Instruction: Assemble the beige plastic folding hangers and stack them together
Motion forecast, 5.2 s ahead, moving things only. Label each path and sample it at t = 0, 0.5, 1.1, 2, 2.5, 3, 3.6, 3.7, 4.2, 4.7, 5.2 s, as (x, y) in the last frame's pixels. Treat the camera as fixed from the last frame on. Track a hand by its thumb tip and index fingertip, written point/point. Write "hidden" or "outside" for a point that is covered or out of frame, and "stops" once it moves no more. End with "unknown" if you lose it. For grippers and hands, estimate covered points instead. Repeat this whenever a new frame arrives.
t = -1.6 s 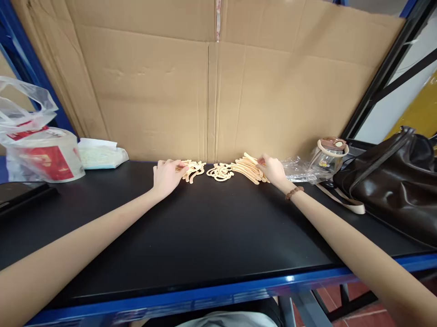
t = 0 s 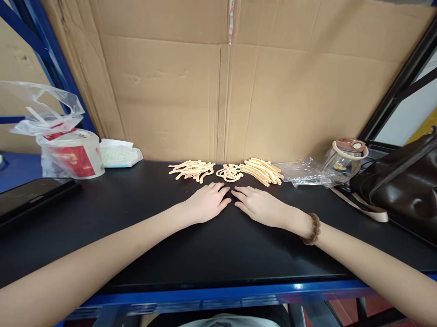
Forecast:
beige plastic hanger hook: hidden hidden hidden hidden (229, 184) (223, 220) (214, 205) (213, 205) (226, 204) (231, 209) (231, 209)
beige branched hanger connector: hidden hidden hidden hidden hidden (192, 165) (197, 161) (199, 160) (233, 182) (225, 195) (225, 194)
left hand: (230, 199)/(230, 189) (229, 199)/(229, 188) (206, 175)/(207, 168) (185, 171)/(187, 172) (187, 166)/(188, 168) (186, 170)/(188, 170) (186, 161)/(189, 163) (189, 160)/(192, 162) (223, 186)/(222, 189) (217, 187)/(219, 191) (218, 190)/(216, 191)
right hand: (236, 204)/(231, 194) (236, 204)/(231, 194) (245, 185)/(239, 183) (247, 183)/(237, 182) (240, 189)/(230, 181) (229, 214)/(224, 215) (232, 207)/(224, 207) (233, 209)/(223, 211) (227, 214)/(232, 216) (239, 191)/(238, 194) (268, 170)/(270, 170)

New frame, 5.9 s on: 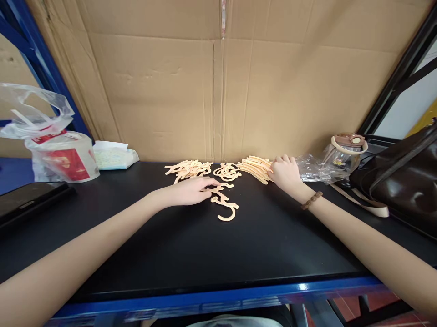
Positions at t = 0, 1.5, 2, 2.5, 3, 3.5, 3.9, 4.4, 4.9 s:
beige plastic hanger hook: (229, 209) (232, 206) (235, 208) (235, 217) stops
beige branched hanger connector: (220, 193) (224, 201) (228, 202) (225, 207) stops
beige curved hanger arm: hidden hidden (263, 161) (250, 153) (233, 170) (228, 172) (228, 181) (227, 184) (226, 191)
left hand: (212, 192)/(220, 188) (221, 203)/(221, 199) (223, 204)/(224, 200) (223, 184)/(223, 171) (217, 181)/(212, 176) (213, 174)/(208, 178) (212, 173)/(209, 183) (213, 188)/(210, 187) (215, 191)/(210, 196)
right hand: (272, 169)/(274, 172) (276, 165)/(279, 168) (276, 162)/(277, 166) (263, 156)/(264, 159) (246, 174)/(248, 174) (246, 172)/(249, 176) (246, 174)/(256, 187) (242, 186)/(250, 188) (242, 194)/(249, 195)

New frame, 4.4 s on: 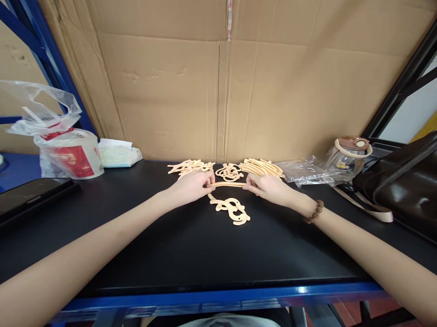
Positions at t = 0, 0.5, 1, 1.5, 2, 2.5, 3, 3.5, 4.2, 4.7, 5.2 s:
beige curved hanger arm: (229, 184) (228, 191) (226, 191) (230, 195) (230, 200) (226, 201) (228, 198) (228, 197) (224, 193) stops
beige curved hanger arm: hidden hidden hidden hidden (259, 169) (229, 186) (228, 193) (228, 193) (223, 189) stops
left hand: (215, 187)/(212, 187) (218, 191)/(211, 196) (213, 187)/(210, 192) (222, 191)/(223, 196) (223, 194)/(224, 200) (217, 179)/(219, 170) (223, 198)/(221, 196) (223, 196)/(219, 196) (218, 194)/(213, 189) stops
right hand: (244, 186)/(252, 188) (244, 194)/(251, 195) (253, 177)/(260, 179) (269, 168)/(277, 174) (269, 169)/(275, 177) (239, 187)/(247, 190) (239, 200)/(244, 201) (243, 187)/(247, 198) (244, 195)/(245, 195) (239, 196)/(252, 200) (245, 192)/(247, 198)

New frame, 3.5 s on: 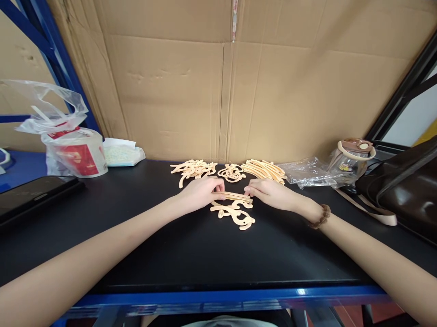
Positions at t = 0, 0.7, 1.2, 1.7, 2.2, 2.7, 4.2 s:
beige plastic hanger hook: (242, 220) (242, 220) (242, 220) (242, 220) (240, 227) (242, 223) (243, 197)
left hand: (226, 197)/(222, 197) (220, 195)/(215, 190) (220, 193)/(216, 192) (221, 196)/(216, 193) (235, 212)/(236, 205) (233, 205)/(228, 209) (232, 204)/(222, 206)
right hand: (246, 187)/(250, 199) (247, 195)/(248, 196) (243, 196)/(255, 201) (248, 193)/(250, 199) (241, 238)/(248, 223) (240, 207)/(240, 200) (244, 201)/(246, 203)

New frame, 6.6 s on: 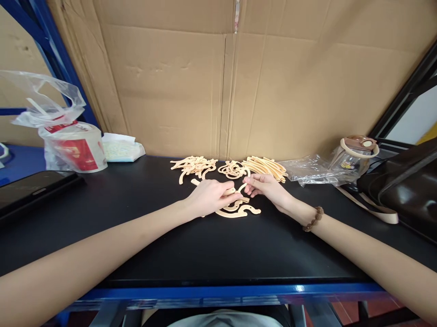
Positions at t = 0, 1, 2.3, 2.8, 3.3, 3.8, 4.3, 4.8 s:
beige plastic hanger hook: (246, 179) (242, 187) (244, 188) (246, 184) (253, 182) (250, 185) stops
left hand: (242, 196)/(222, 196) (246, 205)/(219, 202) (240, 199)/(217, 206) (237, 193)/(218, 202) (242, 194)/(221, 200) (246, 205)/(222, 204) (245, 204)/(220, 207) (241, 204)/(221, 207)
right hand: (243, 178)/(244, 185) (239, 182)/(242, 186) (240, 186)/(246, 192) (239, 189)/(241, 186) (241, 188)/(245, 188) (239, 197)/(240, 199) (238, 197)/(242, 203) (236, 198)/(245, 205)

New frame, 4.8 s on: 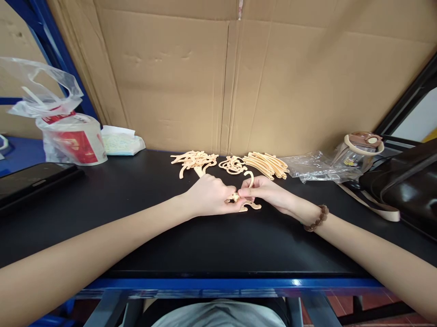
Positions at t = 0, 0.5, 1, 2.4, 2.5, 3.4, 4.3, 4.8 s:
beige plastic hanger hook: (249, 183) (249, 183) (247, 184) (220, 157) (221, 157) (230, 153) (237, 163) (231, 162)
beige curved hanger arm: hidden hidden hidden (222, 191) (223, 191) (242, 182) (244, 187) (243, 188)
beige curved hanger arm: (214, 183) (214, 183) (215, 184) (184, 171) (187, 172) (204, 174) (211, 190) (211, 190)
left hand: (242, 199)/(222, 201) (239, 199)/(223, 198) (235, 199)/(222, 200) (219, 169)/(214, 173) (218, 170)/(216, 174) (235, 173)/(231, 172) (238, 181)/(236, 184) (236, 183)/(232, 185)
right hand: (237, 193)/(246, 200) (236, 195)/(245, 204) (234, 196)/(238, 206) (241, 193)/(239, 188) (241, 193)/(240, 192) (241, 184)/(247, 188) (242, 187)/(255, 193) (240, 187)/(253, 199)

